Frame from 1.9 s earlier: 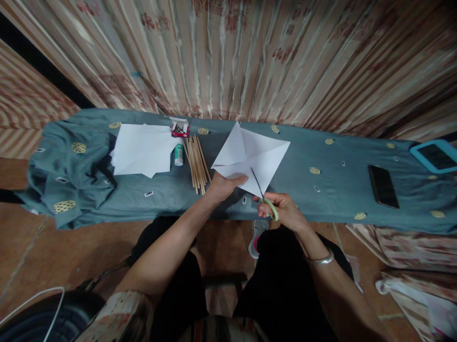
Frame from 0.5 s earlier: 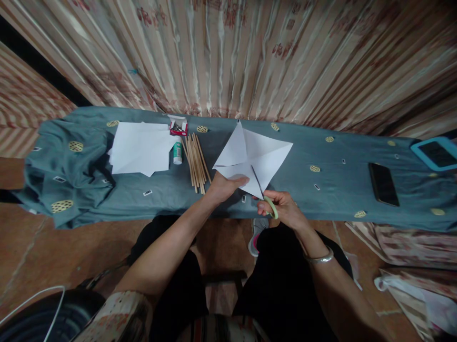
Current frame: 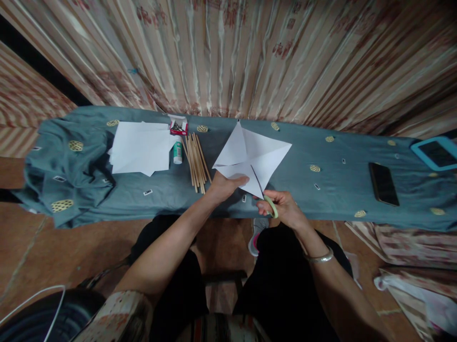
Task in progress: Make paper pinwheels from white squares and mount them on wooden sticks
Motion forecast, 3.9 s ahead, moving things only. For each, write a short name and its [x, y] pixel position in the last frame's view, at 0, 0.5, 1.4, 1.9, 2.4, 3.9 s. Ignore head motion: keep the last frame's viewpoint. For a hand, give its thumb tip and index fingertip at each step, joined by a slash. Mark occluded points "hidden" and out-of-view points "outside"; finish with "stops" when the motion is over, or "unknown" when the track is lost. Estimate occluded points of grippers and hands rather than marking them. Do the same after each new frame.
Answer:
white paper square with diagonal cuts: [251, 158] [233, 156] [256, 179] [253, 174] [233, 173] [224, 158]
green-handled scissors: [264, 197] [280, 195] [284, 175] [281, 173] [264, 181] [255, 201]
left hand: [249, 179]/[244, 170] [237, 171]/[228, 160] [239, 174]/[246, 178] [232, 174]/[237, 171] [228, 172]/[227, 167] [219, 158]/[218, 153]
right hand: [254, 208]/[262, 208] [278, 203]/[268, 200] [270, 179]/[274, 178] [265, 174]/[267, 175] [256, 180]/[255, 187] [259, 205]/[245, 209]

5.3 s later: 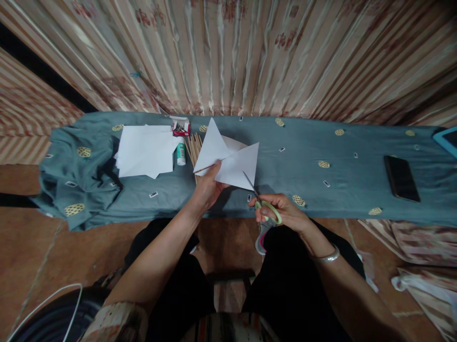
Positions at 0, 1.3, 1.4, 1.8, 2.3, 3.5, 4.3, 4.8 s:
white paper square with diagonal cuts: [228, 158] [233, 160] [233, 160] [235, 161] stops
left hand: [223, 158]/[223, 155] [228, 164]/[229, 158] [228, 164]/[229, 158] [230, 166]/[232, 159] [230, 167]/[232, 160] [240, 181]/[239, 164] stops

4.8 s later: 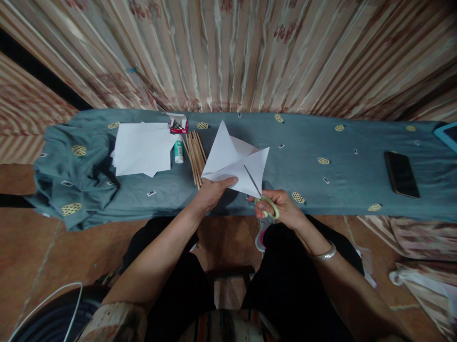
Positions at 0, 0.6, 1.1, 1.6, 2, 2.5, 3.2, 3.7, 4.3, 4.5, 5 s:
white paper square with diagonal cuts: [236, 161] [236, 156] [243, 168] [244, 170] [245, 170] stops
green-handled scissors: [262, 197] [288, 186] [291, 172] [295, 171] [288, 166] [284, 164] [214, 138] [217, 142] stops
green and white glue stick: [179, 150] [179, 150] [179, 150] [179, 150] [179, 150] [179, 150] [179, 150] [175, 152] [213, 160] [228, 176] [252, 179]
white glue stick cap: [179, 160] [179, 160] [179, 160] [179, 160] [179, 160] [179, 160] [179, 160] [185, 159] [195, 159] [210, 179] [233, 181]
left hand: [239, 179]/[236, 161] [237, 171]/[233, 153] [243, 179]/[239, 165] [233, 178]/[221, 158] [232, 183]/[227, 169] [235, 190]/[232, 176] [235, 199]/[233, 181] [231, 210]/[232, 209] [211, 184]/[208, 170] [216, 186]/[214, 169] [241, 188]/[239, 177]
right hand: [254, 205]/[249, 206] [286, 197]/[287, 189] [292, 181]/[299, 169] [278, 176]/[278, 167] [283, 174]/[288, 163] [285, 169]/[285, 163] [214, 135]/[216, 135] [169, 161]/[180, 146] [217, 157]/[219, 160] [237, 171]/[236, 173] [260, 181]/[258, 174]

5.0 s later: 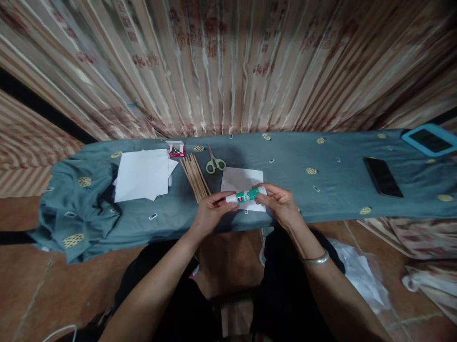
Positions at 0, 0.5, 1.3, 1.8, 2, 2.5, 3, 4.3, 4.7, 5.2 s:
green and white glue stick: [248, 195] [253, 194] [250, 188] [232, 194] stops
white glue stick cap: [231, 199] [236, 198] [221, 196] [212, 196] stops
left hand: [239, 205]/[236, 194] [244, 205]/[240, 194] [238, 200]/[233, 187] [232, 191]/[229, 187] stops
right hand: [255, 197]/[253, 190] [263, 194]/[259, 191] [258, 195]/[256, 188] [240, 204]/[235, 199] [240, 203]/[235, 201] [240, 208]/[233, 203] [234, 213]/[234, 200] stops

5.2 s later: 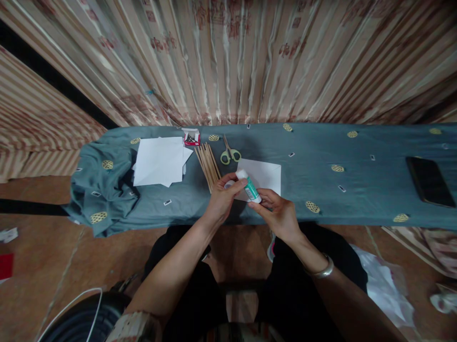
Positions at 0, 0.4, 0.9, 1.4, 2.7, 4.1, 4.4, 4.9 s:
green and white glue stick: [249, 186] [255, 184] [294, 179] [283, 163] [265, 175] stops
left hand: [249, 180]/[242, 177] [251, 183]/[246, 178] [247, 192]/[251, 183] [245, 199]/[260, 191] [252, 196]/[265, 188] stops
right hand: [249, 204]/[251, 193] [260, 199]/[261, 189] [303, 176]/[299, 178] [280, 165]/[282, 160] [261, 182]/[260, 178] stops

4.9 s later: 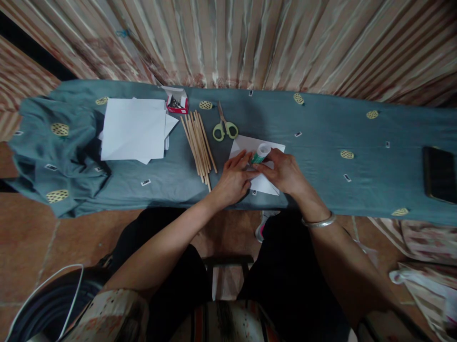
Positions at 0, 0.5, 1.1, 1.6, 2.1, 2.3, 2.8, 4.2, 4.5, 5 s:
green and white glue stick: [260, 155] [259, 153] [260, 153] [261, 152] [262, 154] [263, 154] [263, 155] [296, 142] [269, 149] [260, 150]
left hand: [246, 182]/[261, 174] [246, 182]/[261, 174] [246, 182]/[261, 174] [247, 182]/[261, 174] [247, 182]/[260, 174] [247, 182]/[260, 174] [245, 182]/[260, 174] [229, 147]/[240, 147] [235, 162]/[239, 151] [236, 165]/[237, 148]
right hand: [255, 165]/[255, 160] [254, 163]/[255, 160] [254, 162]/[256, 158] [254, 159]/[257, 157] [255, 160]/[259, 159] [256, 162]/[259, 159] [257, 165]/[260, 161] [296, 137]/[289, 140] [268, 146]/[264, 148] [256, 151]/[258, 146]

